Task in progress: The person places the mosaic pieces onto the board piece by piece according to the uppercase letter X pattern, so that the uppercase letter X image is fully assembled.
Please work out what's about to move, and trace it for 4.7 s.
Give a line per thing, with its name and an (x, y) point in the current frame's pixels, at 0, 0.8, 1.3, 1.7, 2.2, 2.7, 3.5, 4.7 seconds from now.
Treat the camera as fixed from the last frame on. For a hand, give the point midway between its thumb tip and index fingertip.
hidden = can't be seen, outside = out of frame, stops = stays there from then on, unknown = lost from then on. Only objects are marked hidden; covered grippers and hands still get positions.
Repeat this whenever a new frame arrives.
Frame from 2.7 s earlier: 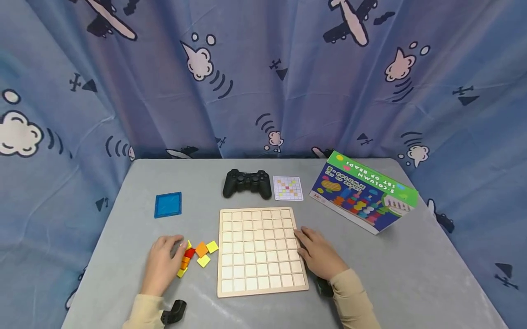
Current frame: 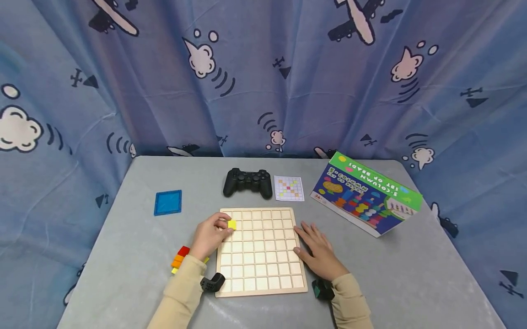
yellow square tile: (175, 271) (175, 271) (175, 271) (175, 271) (175, 271) (175, 271) (177, 270) (189, 243)
left hand: (241, 224) (246, 225) (246, 224) (246, 223) (214, 230) (192, 254) (185, 269) (196, 244)

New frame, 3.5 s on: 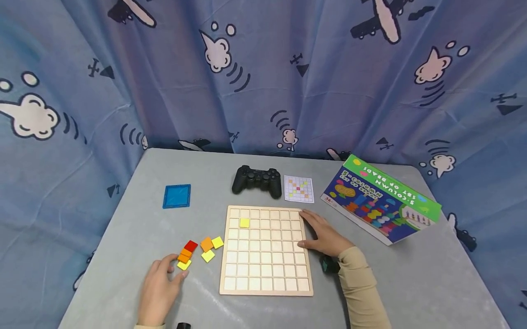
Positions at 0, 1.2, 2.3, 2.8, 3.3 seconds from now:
yellow square tile: (184, 265) (196, 239) (278, 219) (286, 224) (286, 224)
left hand: (191, 264) (203, 240) (287, 219) (293, 225) (294, 225)

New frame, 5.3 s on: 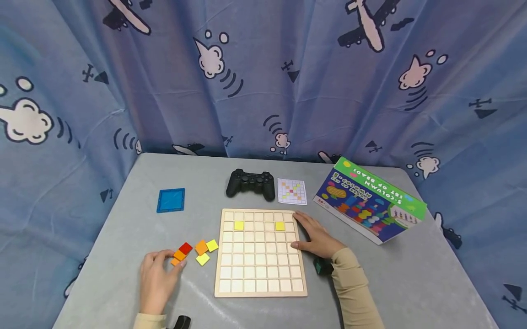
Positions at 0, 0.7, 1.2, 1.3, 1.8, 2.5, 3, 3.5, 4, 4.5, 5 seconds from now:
orange square tile: (175, 262) (177, 266) (178, 262) (180, 259) (202, 251) (239, 230) (246, 234) stops
left hand: (189, 258) (193, 261) (189, 259) (189, 256) (209, 245) (246, 227) (254, 230) (258, 232) (260, 234) (261, 235) (237, 239)

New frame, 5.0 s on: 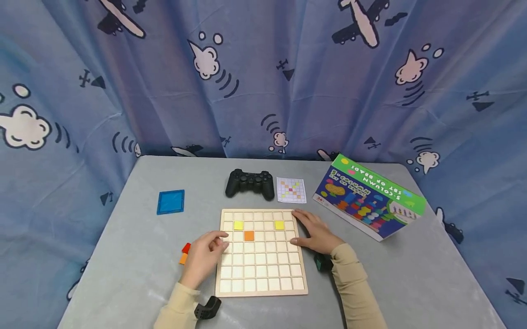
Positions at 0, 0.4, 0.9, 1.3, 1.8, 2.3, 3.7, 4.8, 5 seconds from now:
orange square tile: (201, 247) (201, 247) (201, 247) (201, 247) (202, 248) (202, 248) (255, 244) (263, 233) (266, 234)
left hand: (237, 239) (200, 246) (198, 251) (201, 248) (215, 246) (214, 246) (263, 241) (271, 233) (273, 234)

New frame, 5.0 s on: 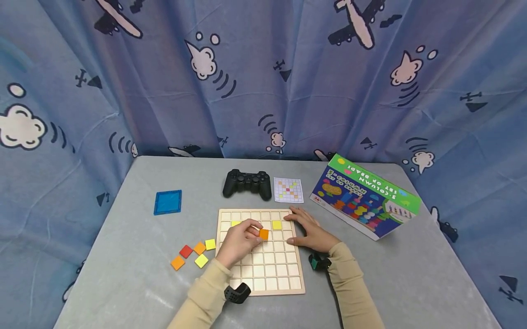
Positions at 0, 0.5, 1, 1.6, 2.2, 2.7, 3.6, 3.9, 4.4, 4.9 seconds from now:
yellow square tile: (201, 260) (201, 260) (201, 260) (201, 260) (201, 260) (201, 260) (201, 262) (201, 262) (201, 261) (207, 249)
left hand: (271, 234) (273, 234) (274, 234) (275, 234) (246, 226) (206, 254) (213, 260) (213, 260) (214, 260) (217, 248)

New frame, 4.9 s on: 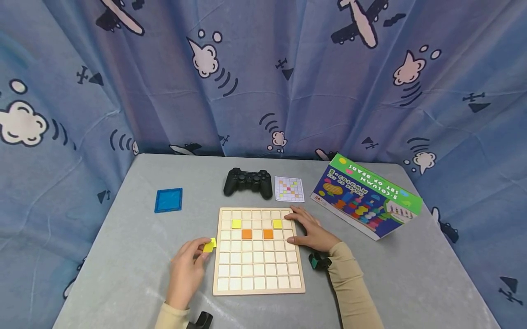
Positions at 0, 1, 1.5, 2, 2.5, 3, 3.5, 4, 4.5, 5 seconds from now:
yellow square tile: (208, 248) (252, 239) (257, 244) stops
left hand: (218, 246) (262, 240) (266, 244) (267, 246) (267, 245) (268, 245) (255, 237) (221, 233) (222, 240) (222, 239)

